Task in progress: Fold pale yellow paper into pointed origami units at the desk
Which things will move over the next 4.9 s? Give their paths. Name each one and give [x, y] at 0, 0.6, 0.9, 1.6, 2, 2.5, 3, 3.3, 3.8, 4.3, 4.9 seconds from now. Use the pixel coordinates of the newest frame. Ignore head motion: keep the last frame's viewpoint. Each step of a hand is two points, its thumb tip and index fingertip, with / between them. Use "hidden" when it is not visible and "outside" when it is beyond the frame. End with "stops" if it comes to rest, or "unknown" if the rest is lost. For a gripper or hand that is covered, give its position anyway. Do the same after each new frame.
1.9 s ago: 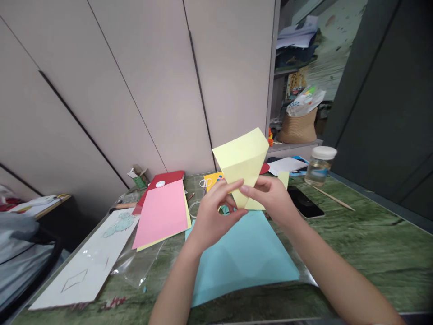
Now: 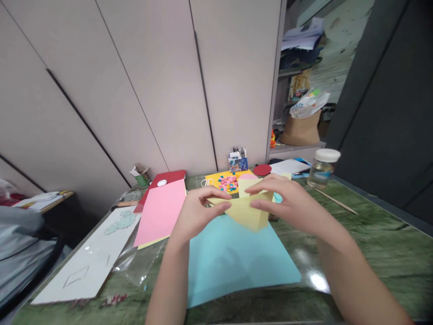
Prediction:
folded pale yellow paper: [249, 210] [249, 206] [246, 205] [244, 208] [246, 207] [250, 208] [250, 209] [251, 208] [250, 201] [249, 204] [249, 205]
left hand: [230, 203]/[229, 199] [219, 187]/[211, 179] [218, 190]/[209, 181] [213, 189]/[204, 184] [213, 188]/[204, 186] [209, 185]/[202, 186] [209, 185]/[201, 187] [209, 185]/[200, 188] [213, 185]/[202, 179] [220, 188]/[211, 177] [220, 187]/[210, 180]
right hand: [251, 201]/[246, 193] [251, 199]/[258, 207] [250, 200]/[259, 208] [250, 204]/[259, 210] [250, 199]/[257, 206] [250, 196]/[247, 190] [252, 196]/[248, 191] [252, 195]/[249, 192] [255, 189]/[253, 189] [253, 190]/[254, 192] [251, 191]/[248, 185]

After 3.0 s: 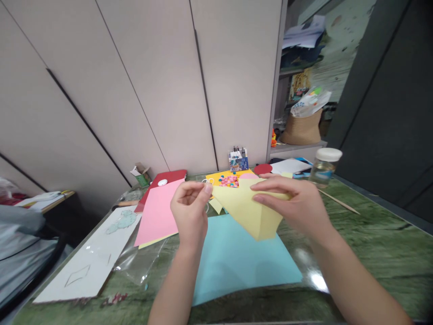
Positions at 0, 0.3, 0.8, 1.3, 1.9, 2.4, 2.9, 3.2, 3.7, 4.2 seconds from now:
folded pale yellow paper: [252, 209] [252, 208] [251, 201] [251, 203] [251, 205] [250, 205] [248, 203] [249, 202] [247, 199] [250, 204]
left hand: [210, 185]/[202, 187] [210, 185]/[201, 188] [214, 185]/[203, 179] [221, 188]/[211, 176] [221, 187]/[211, 180] [219, 187]/[210, 179] [221, 188]/[211, 179] [221, 188]/[215, 184] [220, 185]/[216, 187] [212, 182]/[212, 181]
right hand: [253, 196]/[250, 191] [253, 195]/[250, 191] [256, 189]/[255, 189] [254, 190]/[255, 192] [253, 191]/[249, 185] [252, 191]/[249, 186] [253, 192]/[254, 194] [254, 189]/[256, 194] stops

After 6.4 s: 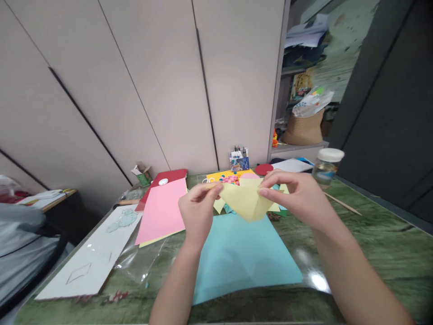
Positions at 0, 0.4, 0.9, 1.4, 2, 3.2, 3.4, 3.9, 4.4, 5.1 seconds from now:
folded pale yellow paper: [248, 200] [251, 211] [258, 199] [258, 184] [262, 168] [264, 169] [263, 169] [269, 168] [274, 169] [267, 169]
left hand: [218, 186]/[220, 187] [231, 190]/[232, 191] [229, 193]/[226, 193] [235, 200]/[231, 187] [256, 209]/[263, 203] [259, 223]/[258, 179] [257, 223]/[254, 177] [263, 227]/[257, 182] [267, 231]/[261, 184] [263, 228]/[256, 176]
right hand: [258, 190]/[262, 193] [250, 202]/[251, 203] [259, 191]/[265, 196] [281, 162]/[272, 151] [254, 181]/[252, 175] [258, 181]/[256, 173] [258, 181]/[256, 174] [262, 182]/[259, 176] [266, 185]/[264, 178] [262, 180]/[260, 173]

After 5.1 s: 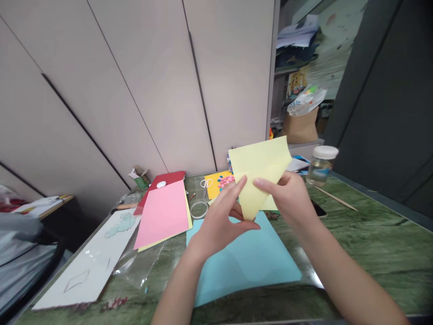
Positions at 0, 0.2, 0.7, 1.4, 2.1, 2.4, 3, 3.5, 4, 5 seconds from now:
folded pale yellow paper: [258, 169] [256, 168] [261, 169] [260, 170] [261, 170] [261, 170] [238, 158] [243, 161] [253, 166] [258, 169]
left hand: [256, 228]/[247, 176] [256, 227]/[244, 175] [260, 232]/[248, 181] [262, 237]/[249, 182] [256, 229]/[249, 183] [257, 230]/[249, 183] [247, 209]/[222, 168] [251, 216]/[229, 170] [255, 221]/[239, 173] [256, 228]/[250, 181]
right hand: [253, 180]/[252, 174] [252, 181]/[250, 173] [256, 181]/[253, 176] [258, 182]/[254, 178] [258, 184]/[253, 176] [258, 183]/[253, 177] [234, 203]/[227, 194] [241, 195]/[239, 194] [259, 176]/[258, 174] [276, 163]/[285, 175]

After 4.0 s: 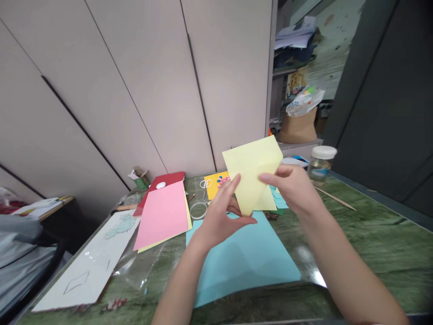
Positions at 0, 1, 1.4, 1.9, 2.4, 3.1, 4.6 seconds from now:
folded pale yellow paper: [252, 167] [257, 170] [253, 165] [245, 160] [245, 162] [242, 164] [250, 170]
left hand: [254, 222]/[237, 174] [255, 229]/[248, 183] [255, 224]/[240, 177] [251, 217]/[233, 175] [250, 219]/[236, 178] [250, 222]/[245, 184] [255, 224]/[244, 177]
right hand: [257, 177]/[257, 175] [274, 164]/[283, 176] [252, 200]/[243, 189] [240, 208]/[237, 205] [239, 205]/[247, 208] [242, 196]/[239, 192] [279, 156]/[269, 171]

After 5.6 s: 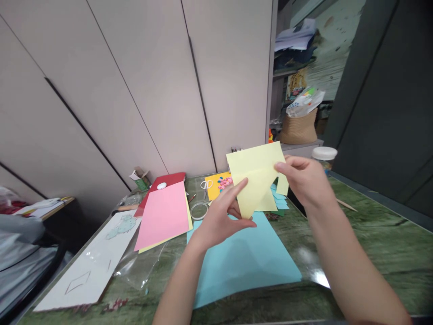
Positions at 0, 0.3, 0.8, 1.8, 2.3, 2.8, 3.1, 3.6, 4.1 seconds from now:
folded pale yellow paper: [254, 171] [253, 171] [253, 169] [248, 171] [238, 176] [238, 173] [249, 166] [261, 160] [255, 164]
left hand: [254, 227]/[246, 180] [255, 226]/[257, 195] [253, 216]/[255, 207] [253, 206]/[234, 180] [251, 203]/[236, 182] [245, 201]/[231, 182] [247, 201]/[233, 185] [249, 202]/[240, 188] [234, 189]/[233, 180]
right hand: [273, 166]/[280, 175] [274, 165]/[282, 176] [274, 162]/[282, 173] [268, 164]/[275, 176] [259, 168]/[266, 180] [259, 164]/[263, 176] [273, 158]/[274, 169] [287, 151]/[286, 163] [277, 156]/[280, 168]

